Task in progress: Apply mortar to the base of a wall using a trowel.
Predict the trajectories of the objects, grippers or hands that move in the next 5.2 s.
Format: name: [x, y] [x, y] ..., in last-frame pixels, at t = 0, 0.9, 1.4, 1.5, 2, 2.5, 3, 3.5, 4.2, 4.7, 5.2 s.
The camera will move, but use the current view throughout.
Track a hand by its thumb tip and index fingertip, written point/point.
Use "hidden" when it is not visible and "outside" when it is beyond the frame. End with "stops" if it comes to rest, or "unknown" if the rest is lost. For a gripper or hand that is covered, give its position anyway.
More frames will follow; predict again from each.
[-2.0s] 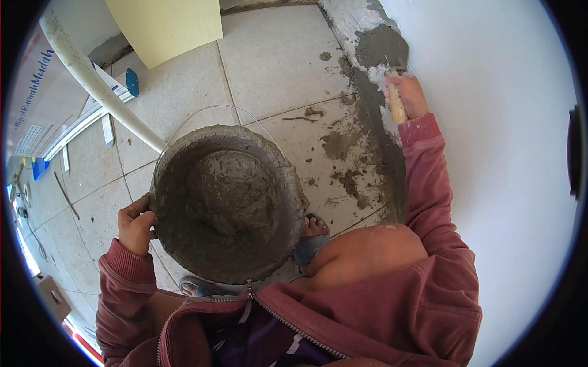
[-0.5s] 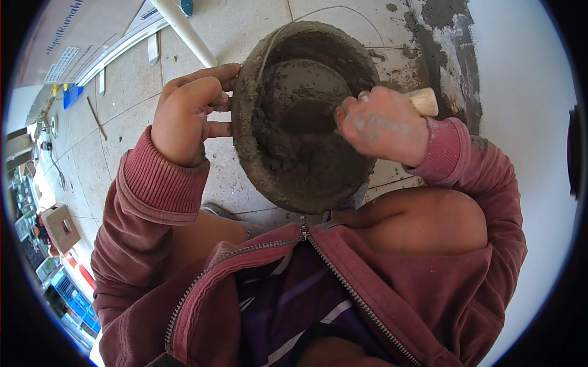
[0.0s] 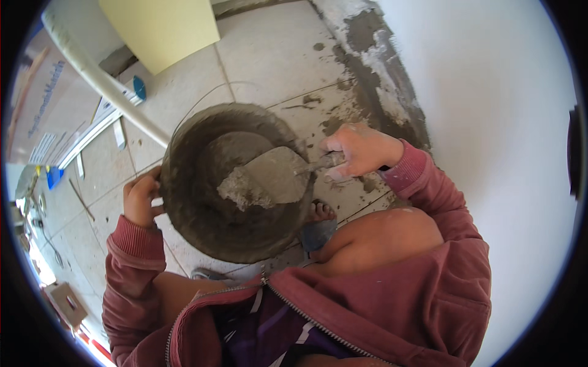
wooden-handled trowel: [296, 172] [358, 101] [365, 60] [363, 55] [386, 48] [362, 83] [379, 56] [374, 70] [364, 86] [367, 89] [387, 86]
right hand: [329, 167]/[330, 153] [357, 105]/[357, 110] [355, 70]/[356, 73] [356, 62]/[354, 66] [375, 48]/[376, 52] [352, 82]/[357, 84] [370, 58]/[371, 62] [364, 76]/[365, 79] [354, 90]/[358, 93] [361, 99]/[364, 99] [370, 96]/[378, 95]

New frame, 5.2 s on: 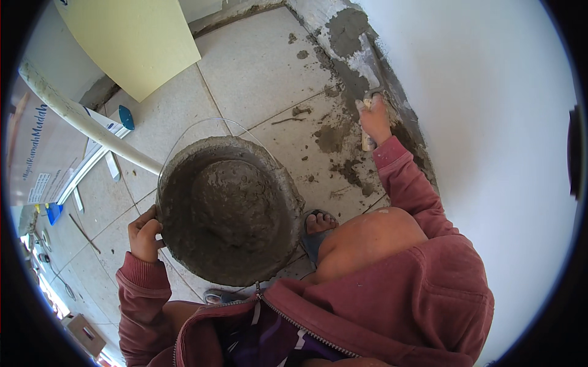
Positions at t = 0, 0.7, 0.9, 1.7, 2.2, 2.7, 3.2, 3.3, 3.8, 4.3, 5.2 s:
wooden-handled trowel: [372, 89] [349, 68] [348, 60] [383, 72] [372, 92] [362, 92] [367, 81] [372, 85] [370, 61] [360, 58] [362, 61]
right hand: [356, 101]/[364, 99] [341, 75]/[346, 78] [338, 68]/[343, 72] [376, 79]/[373, 84] [365, 94]/[364, 101] [356, 94]/[356, 101] [360, 85]/[357, 92] [361, 88]/[359, 95] [363, 63]/[360, 72] [353, 59]/[352, 67] [355, 62]/[355, 70]

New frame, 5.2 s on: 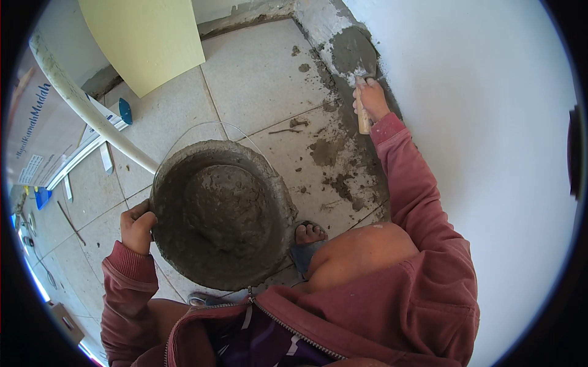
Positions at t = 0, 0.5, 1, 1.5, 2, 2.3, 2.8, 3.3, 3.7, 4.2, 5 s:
wooden-handled trowel: [364, 78] [363, 115] [377, 86] [376, 87] [373, 71] [358, 78] [362, 82] [348, 85] [344, 89] [333, 115] [337, 104]
right hand: [357, 79]/[356, 87] [352, 117]/[355, 120] [364, 89]/[364, 98] [366, 89]/[363, 96] [365, 72]/[362, 81] [352, 81]/[351, 89] [358, 83]/[354, 90] [346, 88]/[344, 96] [337, 93]/[338, 99] [327, 130]/[331, 129] [328, 117]/[335, 115]

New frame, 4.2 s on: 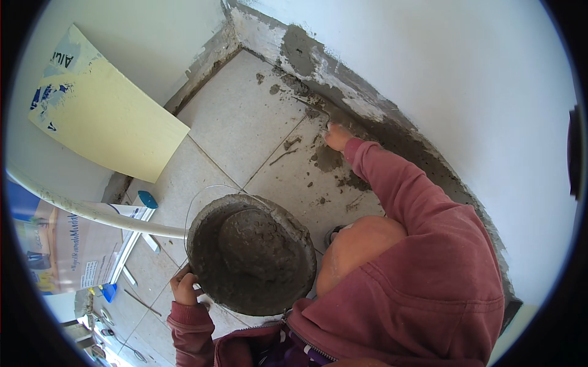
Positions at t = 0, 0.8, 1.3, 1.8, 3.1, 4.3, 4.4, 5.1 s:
wooden-handled trowel: [323, 117] [321, 105] [325, 93] [315, 83] [305, 90] [306, 70] [310, 70] [330, 96]
right hand: [325, 134]/[329, 130] [318, 122]/[324, 116] [322, 102]/[323, 108] [316, 92]/[317, 99] [304, 107]/[310, 103] [304, 78]/[309, 82] [306, 78]/[310, 82] [326, 103]/[328, 111]

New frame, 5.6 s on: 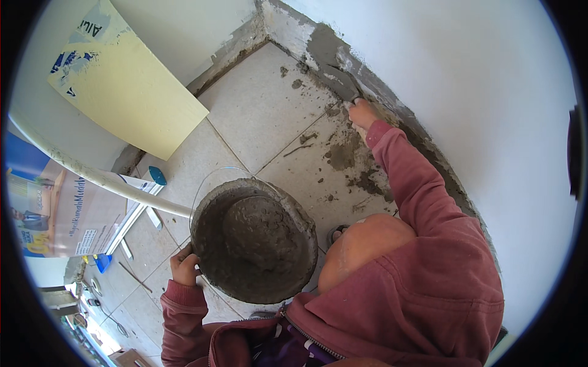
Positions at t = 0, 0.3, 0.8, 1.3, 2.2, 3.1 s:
wooden-handled trowel: [348, 96] [366, 92] [360, 96] [354, 102] [333, 68] [321, 59]
right hand: [347, 104]/[350, 108] [358, 103]/[359, 110] [352, 108]/[358, 116] [348, 111]/[351, 117] [338, 85]/[341, 86] [321, 77]/[326, 78]

